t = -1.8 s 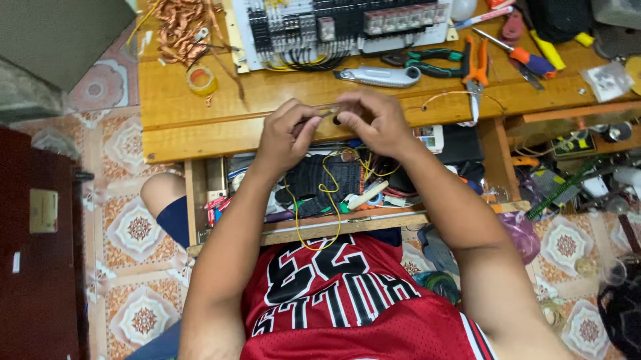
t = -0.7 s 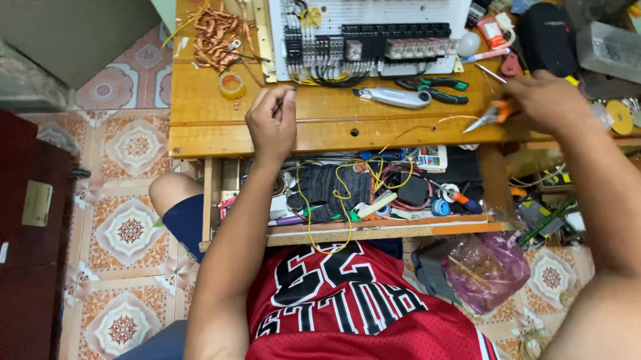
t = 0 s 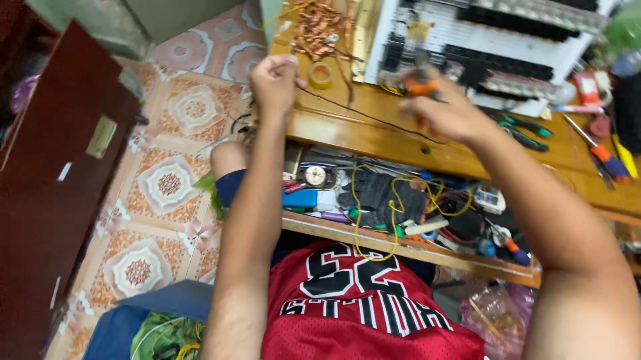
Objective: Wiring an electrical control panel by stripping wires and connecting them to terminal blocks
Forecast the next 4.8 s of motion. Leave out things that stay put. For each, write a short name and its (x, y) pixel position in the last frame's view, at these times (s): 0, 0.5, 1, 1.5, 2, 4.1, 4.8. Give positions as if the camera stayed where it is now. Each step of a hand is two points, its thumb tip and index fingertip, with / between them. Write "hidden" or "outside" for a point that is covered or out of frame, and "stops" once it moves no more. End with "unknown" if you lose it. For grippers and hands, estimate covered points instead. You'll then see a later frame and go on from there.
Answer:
orange-handled wire stripper pliers: (421, 88) (315, 63) (301, 62) (305, 56) (303, 53) (276, 24) (327, 47)
thin black wire: (361, 113) (368, 114) (366, 111) (364, 106) (361, 108) (341, 111) (360, 123)
left hand: (293, 63)/(293, 58) (287, 65)/(288, 63) (290, 64)/(294, 68) (286, 64)/(292, 67) (285, 64)/(289, 67) (266, 53)/(265, 46) (259, 58)/(273, 75)
right hand: (408, 100)/(402, 81) (338, 83)/(332, 53) (324, 74)/(320, 57) (331, 69)/(325, 66) (325, 61)/(318, 58) (306, 41)/(307, 48) (354, 51)/(364, 59)

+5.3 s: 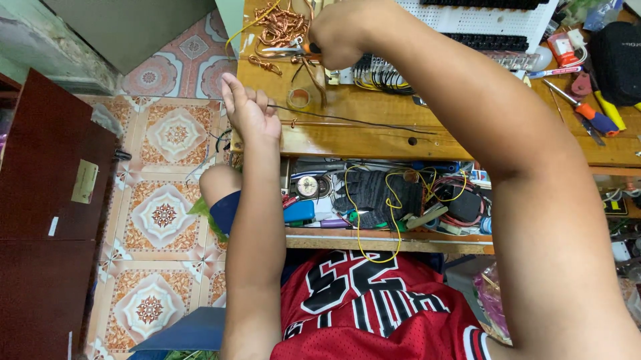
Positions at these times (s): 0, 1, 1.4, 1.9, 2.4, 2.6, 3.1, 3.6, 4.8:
orange-handled wire stripper pliers: (303, 49) (598, 118) (595, 134) (577, 123) stops
thin black wire: (340, 118) (345, 135) (348, 130) (352, 132) (349, 132) (348, 131) (352, 130) (346, 129) (344, 132)
left hand: (226, 76)/(227, 70) (281, 132)/(282, 131) (282, 121)/(277, 126) (288, 122)/(283, 128) (283, 122)/(279, 130) (281, 121)/(277, 129) (268, 123)/(276, 129) (263, 121)/(271, 127) (268, 121)/(259, 124)
right hand: (334, 53)/(343, 52) (596, 125)/(601, 101) (513, 120)/(512, 108) (426, 140)/(427, 139) (422, 139)/(422, 140) (422, 137)/(422, 138) (424, 134)/(422, 136) (417, 132)/(415, 133) (419, 136)/(419, 136)

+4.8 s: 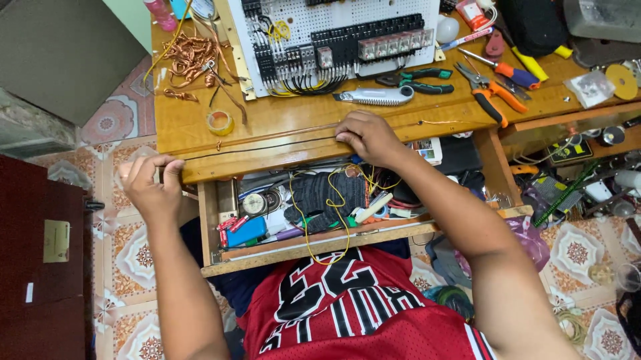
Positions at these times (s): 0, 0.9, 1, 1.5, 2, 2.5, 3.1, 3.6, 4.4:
thin black wire: (260, 148) (243, 165) (243, 158) (246, 159) (248, 159) (247, 160) (241, 164) (234, 168) (227, 163)
left hand: (182, 155)/(175, 159) (347, 135)/(342, 135) (346, 137)/(340, 138) (341, 138)/(339, 138) (336, 128)/(337, 128) (328, 127)/(329, 129) (306, 126)/(306, 129) (293, 128)/(294, 131) (302, 110)/(305, 113)
right hand: (335, 136)/(336, 136) (405, 116)/(407, 105) (407, 118)/(410, 108) (399, 115)/(403, 108) (341, 127)/(342, 127) (340, 126)/(343, 126) (328, 130)/(328, 128) (321, 133)/(319, 133) (326, 130)/(322, 129)

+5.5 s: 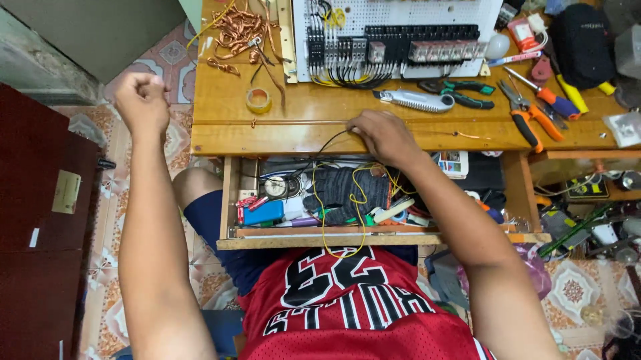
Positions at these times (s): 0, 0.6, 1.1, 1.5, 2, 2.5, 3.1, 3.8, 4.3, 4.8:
thin black wire: (316, 157) (347, 127) (351, 132) (345, 136) (338, 141) (331, 145) (329, 152) hidden hidden hidden
left hand: (158, 79)/(157, 80) (351, 127)/(347, 112) (354, 128)/(354, 131) (362, 134)/(363, 127) (360, 128)/(360, 125) (296, 92)/(301, 93) (178, 84)/(163, 74) (353, 137)/(354, 133) (352, 131)/(349, 127) (351, 122)/(351, 122)
right hand: (353, 128)/(350, 127) (356, 126)/(352, 122) (363, 131)/(364, 128) (365, 134)/(363, 133) (366, 131)/(366, 127) (357, 133)/(357, 129) (353, 134)/(353, 133) (358, 136)/(357, 132) (362, 133)/(359, 128) (361, 127)/(361, 126)

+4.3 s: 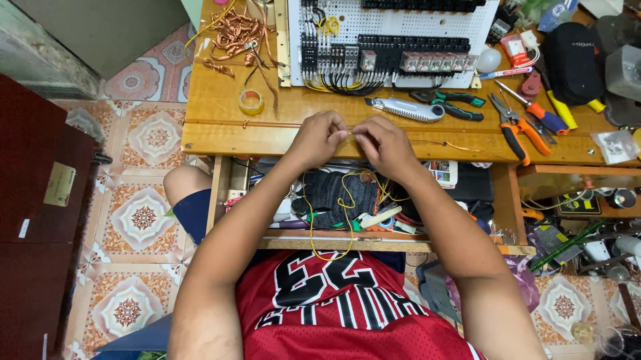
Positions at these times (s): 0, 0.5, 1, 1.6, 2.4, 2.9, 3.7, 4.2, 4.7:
thin black wire: hidden hidden (323, 150) (315, 159) hidden hidden (334, 132) (324, 132) (305, 121)
left hand: (345, 134)/(343, 131) (345, 126)/(345, 125) (329, 125)/(328, 121) (161, 79)/(160, 76) (342, 133)/(342, 130) (343, 133)/(343, 130) (330, 121)/(335, 123) (321, 120)/(325, 121) (277, 100)/(284, 101)
right hand: (355, 136)/(352, 132) (354, 131)/(354, 130) (346, 135)/(344, 133) (344, 135)/(344, 134) (346, 132)/(345, 129) (352, 134)/(352, 128) (346, 131)/(343, 127) (336, 127)/(332, 126) (335, 125)/(332, 125)

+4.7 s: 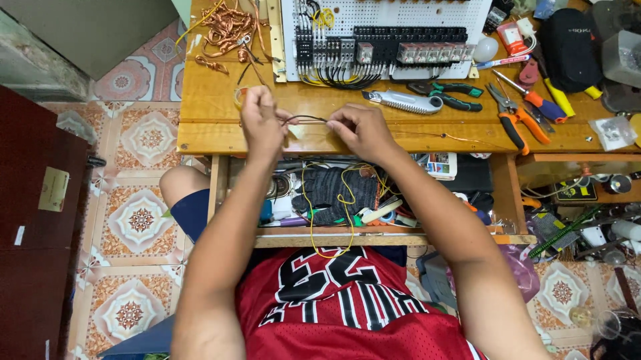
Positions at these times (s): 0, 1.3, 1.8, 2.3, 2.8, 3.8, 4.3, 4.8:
thin black wire: (301, 117) (314, 121) (311, 122) (306, 120) (302, 118) (251, 99) (246, 101) (237, 135)
left hand: (271, 96)/(278, 97) (315, 114)/(311, 119) (310, 111)/(305, 117) (303, 109)/(296, 115) (299, 105)/(291, 110) (152, 82)/(154, 78) (310, 128)/(313, 114) (314, 128)/(315, 124)
right hand: (331, 120)/(328, 121) (322, 120)/(320, 119) (322, 121)/(318, 120) (321, 119)/(318, 120) (316, 117)/(314, 116) (307, 118)/(310, 121) (314, 118)/(314, 121) (324, 130)/(325, 128)

